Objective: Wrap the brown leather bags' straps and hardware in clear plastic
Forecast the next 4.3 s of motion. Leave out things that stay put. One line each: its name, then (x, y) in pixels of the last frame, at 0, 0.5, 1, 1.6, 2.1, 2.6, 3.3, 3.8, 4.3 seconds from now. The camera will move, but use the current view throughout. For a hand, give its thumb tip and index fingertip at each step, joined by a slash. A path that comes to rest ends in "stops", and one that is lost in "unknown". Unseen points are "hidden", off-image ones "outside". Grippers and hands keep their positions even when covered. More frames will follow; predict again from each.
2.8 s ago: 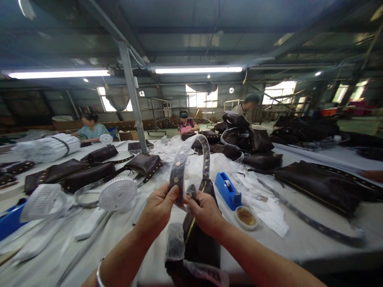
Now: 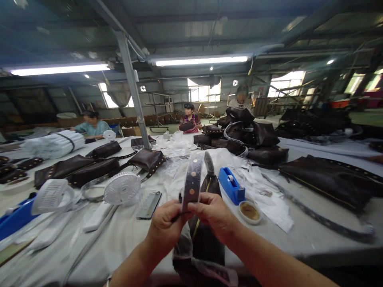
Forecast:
brown leather bag with studded strap: (205, 231) (209, 207) (213, 220) (203, 229) (199, 231) (201, 232) (199, 237) (199, 232) (197, 236)
left hand: (192, 214)/(194, 217) (188, 202)/(185, 206) (193, 213)/(190, 212) (193, 210)/(192, 214) (188, 192)/(185, 202) (192, 197)/(191, 208) (180, 242)/(177, 272) (194, 236)/(204, 237) (195, 239)/(198, 236)
right hand: (190, 207)/(188, 209) (191, 217)/(198, 219) (188, 205)/(191, 204) (195, 193)/(194, 204) (190, 211)/(188, 210) (191, 190)/(194, 197) (194, 197)/(199, 202) (197, 216)/(204, 220) (196, 226)/(202, 233)

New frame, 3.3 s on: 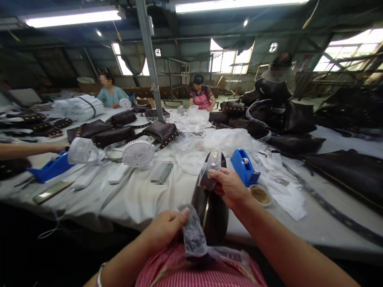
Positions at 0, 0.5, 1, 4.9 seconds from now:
left hand: (190, 208)/(185, 230) (206, 207)/(217, 209) (206, 209)/(209, 206) unknown
right hand: (209, 170)/(213, 176) (211, 189)/(217, 194) (209, 198)/(214, 205) (241, 182)/(239, 185)

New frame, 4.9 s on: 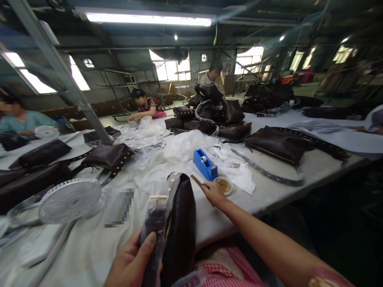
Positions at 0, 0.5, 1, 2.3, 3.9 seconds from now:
brown leather bag with studded strap: hidden (172, 236) (171, 234) (156, 270) (161, 263)
small paper strip: (197, 182) (177, 224) (144, 222) (160, 251) hidden
right hand: (202, 186)/(203, 189) (185, 223)/(189, 234) (161, 228)/(162, 237) (155, 239)/(155, 251) (165, 258)/(151, 258)

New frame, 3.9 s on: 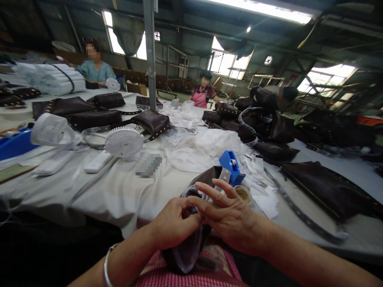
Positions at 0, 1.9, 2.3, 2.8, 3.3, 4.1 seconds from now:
brown leather bag with studded strap: (197, 219) (204, 205) (204, 204) (200, 205) (198, 205) (205, 204)
left hand: (202, 217)/(207, 218) (200, 198)/(196, 211) (203, 201)/(201, 210) (202, 201)/(200, 208) (203, 206)/(200, 210) (201, 199)/(197, 209)
right hand: (203, 218)/(192, 211) (243, 175)/(243, 180) (204, 196)/(210, 208) (204, 193)/(213, 207) (203, 193)/(212, 207) (207, 199)/(213, 209)

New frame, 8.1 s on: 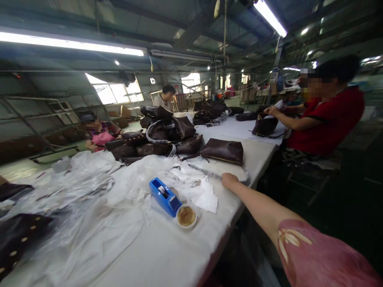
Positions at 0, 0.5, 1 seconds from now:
brown leather bag with studded strap: (223, 151) (221, 136) (144, 259)
right hand: (218, 176)/(220, 174) (215, 62)/(215, 74) unknown

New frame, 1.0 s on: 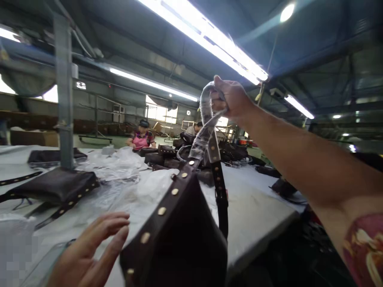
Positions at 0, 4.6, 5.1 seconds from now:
brown leather bag with studded strap: (180, 231) (130, 281) (139, 278)
left hand: (114, 227)/(120, 221) (119, 261)/(123, 245) outside

